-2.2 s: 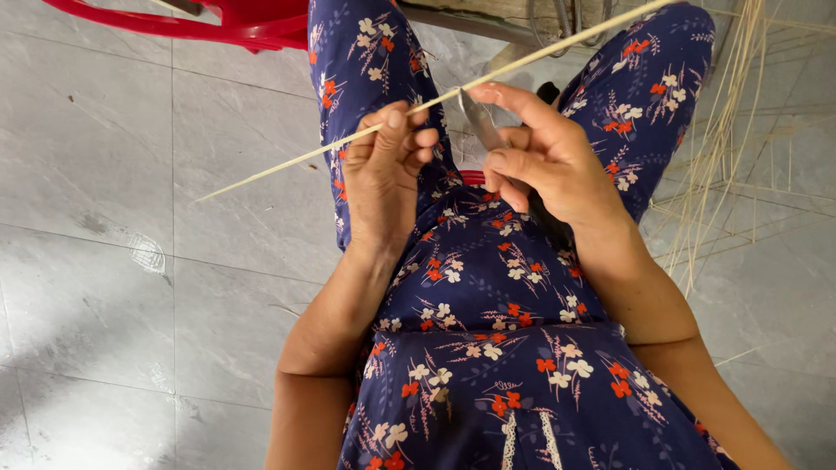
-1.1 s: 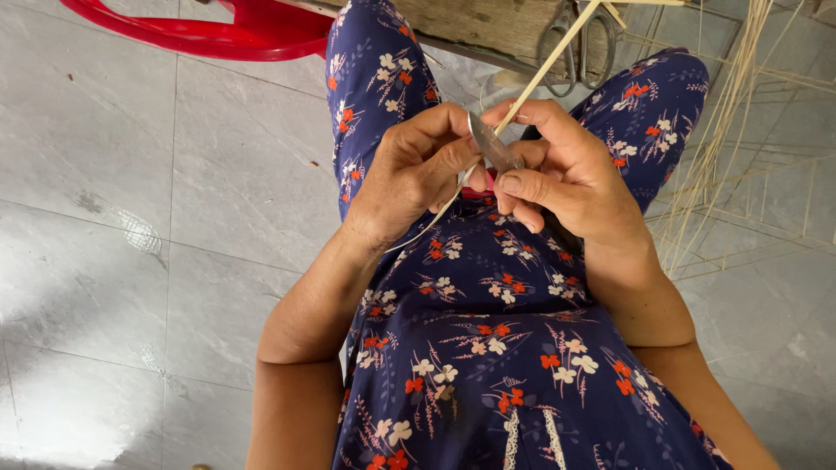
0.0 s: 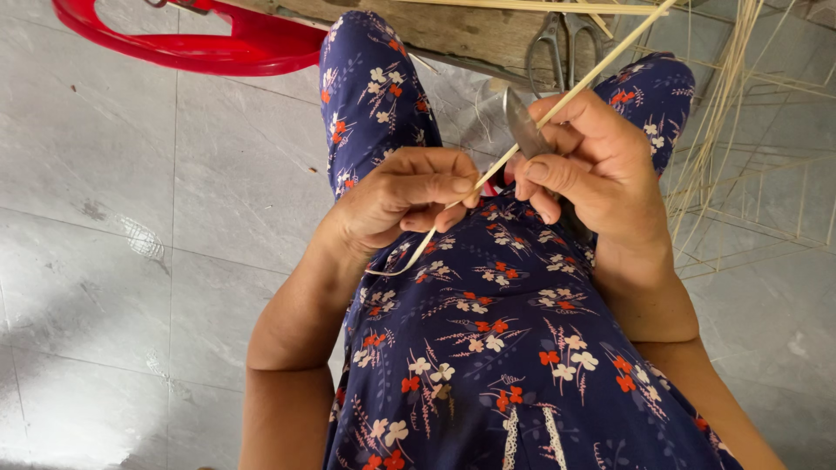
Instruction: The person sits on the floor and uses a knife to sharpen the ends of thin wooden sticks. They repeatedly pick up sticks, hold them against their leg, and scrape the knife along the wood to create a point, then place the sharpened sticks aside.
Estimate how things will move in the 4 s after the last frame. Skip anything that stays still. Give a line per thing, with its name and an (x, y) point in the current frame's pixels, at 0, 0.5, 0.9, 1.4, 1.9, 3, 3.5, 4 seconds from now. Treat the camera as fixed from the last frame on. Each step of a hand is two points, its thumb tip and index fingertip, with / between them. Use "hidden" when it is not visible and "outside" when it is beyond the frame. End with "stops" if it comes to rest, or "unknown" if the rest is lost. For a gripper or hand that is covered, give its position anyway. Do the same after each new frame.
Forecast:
black-handled knife: (543, 162) (594, 136) (657, 105) (724, 119) (566, 170) (698, 157) (581, 149) (554, 162)
thin bamboo strip: (522, 142) (498, 138) (500, 128) (344, 109) (457, 155) hidden hidden hidden
long flat bamboo strip: (483, 4) (483, 4) (483, 4) (483, 4) (483, 4) (483, 4) outside outside
bamboo strip with reddish tip: (470, 1) (470, 1) (470, 1) (470, 1) (470, 1) (470, 1) outside outside
left hand: (466, 179)/(471, 199) (380, 206)/(384, 221) (320, 214)/(329, 217) (289, 179)/(296, 183) (479, 154)/(481, 142) (362, 8)/outside unknown
right hand: (533, 156)/(527, 117) (585, 114)/(583, 83) (662, 78)/(662, 51) (753, 60)/(775, 15) (520, 162)/(533, 134) (718, 103)/(705, 98) (578, 107)/(557, 103) (578, 114)/(531, 113)

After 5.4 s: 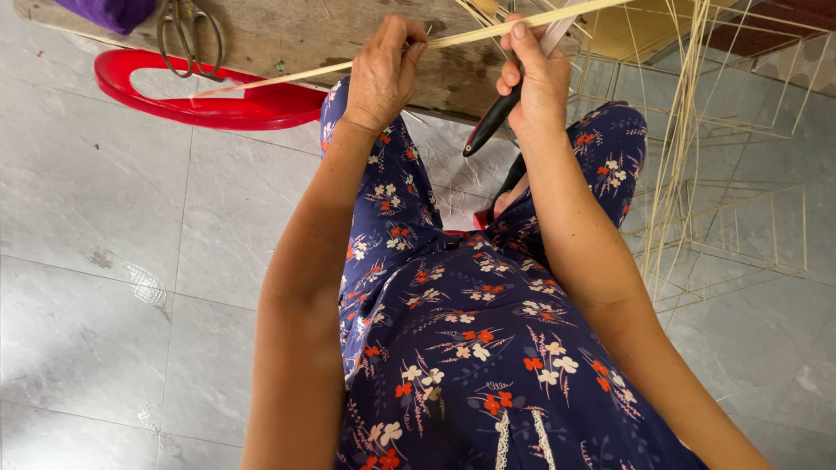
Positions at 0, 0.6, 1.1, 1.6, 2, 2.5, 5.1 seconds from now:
black-handled knife: (525, 76) (530, 71) (714, 116) (766, 153) (705, 117) (624, 116) (503, 178)
long flat bamboo strip: (451, 40) (521, 35) (673, 61) (669, 77) (624, 97) (551, 120) hidden
bamboo strip with reddish tip: (418, 48) (414, 22) (400, 9) outside stops
left hand: (421, 41)/(416, 36) (437, 10)/(437, 10) unknown
right hand: (517, 16)/(512, 16) (515, 31)/(509, 33) (767, 68)/(741, 73) (827, 122)/(808, 117) (711, 76)/(696, 87) (595, 93)/(592, 101) (484, 181)/(490, 167)

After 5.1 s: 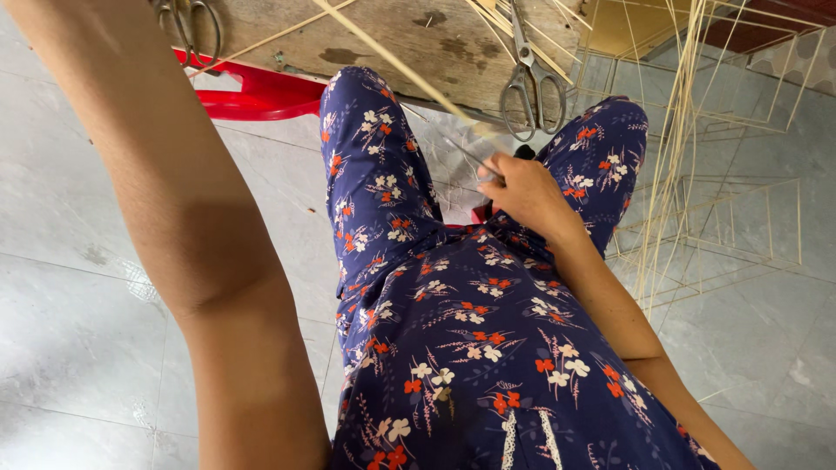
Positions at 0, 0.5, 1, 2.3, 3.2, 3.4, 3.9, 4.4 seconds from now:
black-handled knife: (503, 180) (576, 150) (617, 142) (618, 185) (608, 188) stops
long flat bamboo strip: hidden (366, 30) (389, 20) (403, 77) (402, 92) stops
right hand: (484, 183)/(490, 170) (544, 137)/(533, 132) (578, 113)/(584, 118) (640, 191)/(645, 99) (627, 200)/(649, 104) (629, 200)/(648, 104) (626, 199)/(648, 106) (622, 196)/(641, 103)

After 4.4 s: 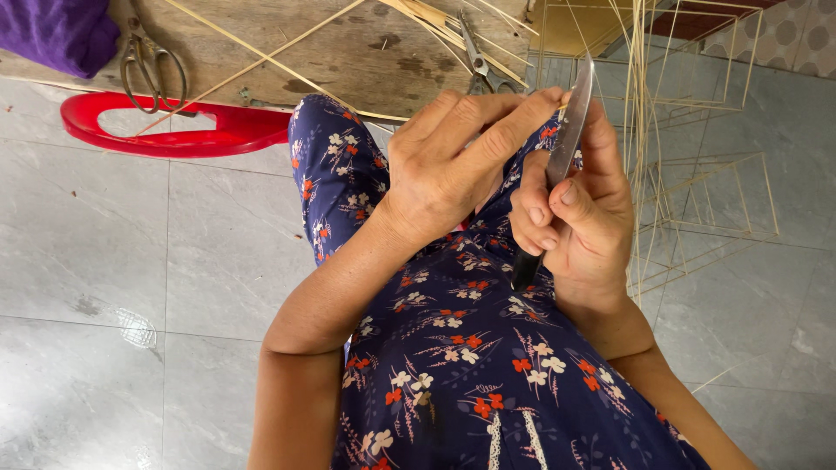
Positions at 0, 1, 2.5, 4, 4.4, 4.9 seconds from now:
black-handled knife: (555, 176) (731, 148) (498, 175) (515, 187) stops
long flat bamboo strip: (353, 110) (494, 79) (421, 71) (403, 105) stops
left hand: (518, 117)/(551, 88) (427, 87)/(429, 70) (464, 182)/(477, 166) (490, 140)/(491, 112) stops
right hand: (569, 186)/(579, 97) (789, 126)/(789, 73) (487, 157)/(474, 162) (534, 184)/(518, 112) (532, 188)/(516, 117) (532, 192)/(517, 122)

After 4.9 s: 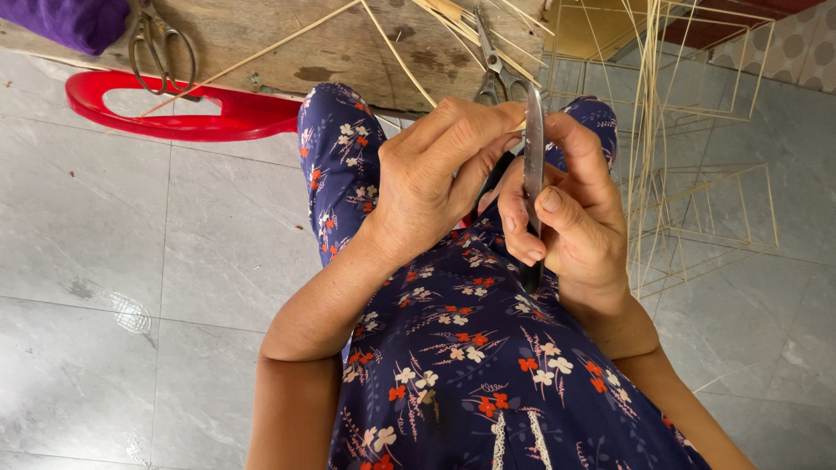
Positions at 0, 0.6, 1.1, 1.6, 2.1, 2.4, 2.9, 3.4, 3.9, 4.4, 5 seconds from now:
black-handled knife: (533, 188) (537, 187) (536, 183) (533, 181) (529, 176) (528, 176) (537, 172) (536, 163) (535, 164) (543, 166) (560, 157)
left hand: (507, 138)/(518, 106) (509, 138)/(522, 109) (493, 132)/(522, 103) (499, 123)/(514, 102) (501, 119)/(514, 95) (500, 114)/(511, 98) (520, 117)/(516, 102) (517, 117)/(517, 98) (519, 120)/(522, 98) (529, 125)/(533, 102) (530, 121)/(527, 97)
right hand: (553, 191)/(540, 120) (556, 190)/(549, 119) (555, 185)/(547, 118) (551, 177)/(540, 106) (550, 173)/(541, 100) (549, 173)/(540, 96) (560, 171)/(551, 100) (560, 160)/(547, 104) (561, 163)/(554, 94) (571, 163)/(567, 92) (587, 154)/(576, 85)

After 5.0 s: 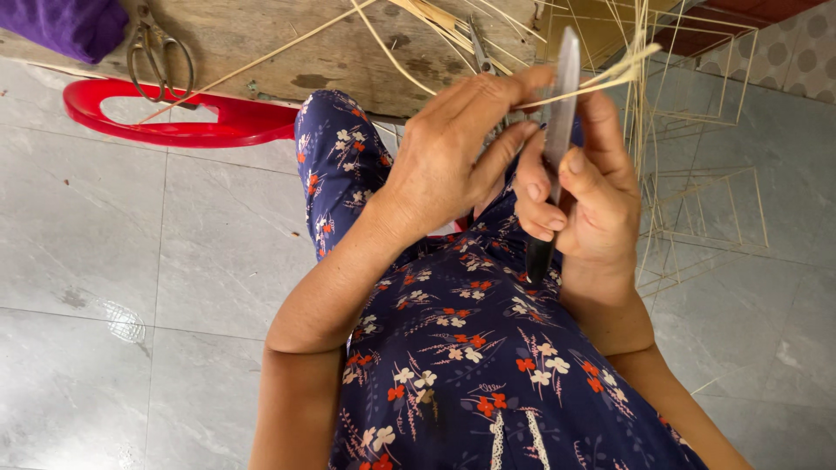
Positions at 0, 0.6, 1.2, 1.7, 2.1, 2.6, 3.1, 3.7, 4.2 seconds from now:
black-handled knife: (554, 159) (574, 153) (614, 117) (646, 105) (652, 96) (650, 93) (660, 94) (631, 96) (614, 100)
long flat bamboo strip: (438, 97) (513, 105) (610, 45) (642, 20) outside outside outside outside outside
left hand: (524, 124)/(521, 101) (529, 110)/(536, 90) (580, 71)/(598, 45) (604, 51)/(628, 13) (608, 44)/outside (607, 40)/outside (609, 34)/outside (599, 30)/outside (588, 37)/outside
right hand: (579, 156)/(568, 89) (597, 146)/(593, 72) (653, 104)/(649, 20) (693, 85)/outside (702, 72)/outside (700, 63)/outside (707, 62)/outside (671, 62)/outside (646, 66)/outside

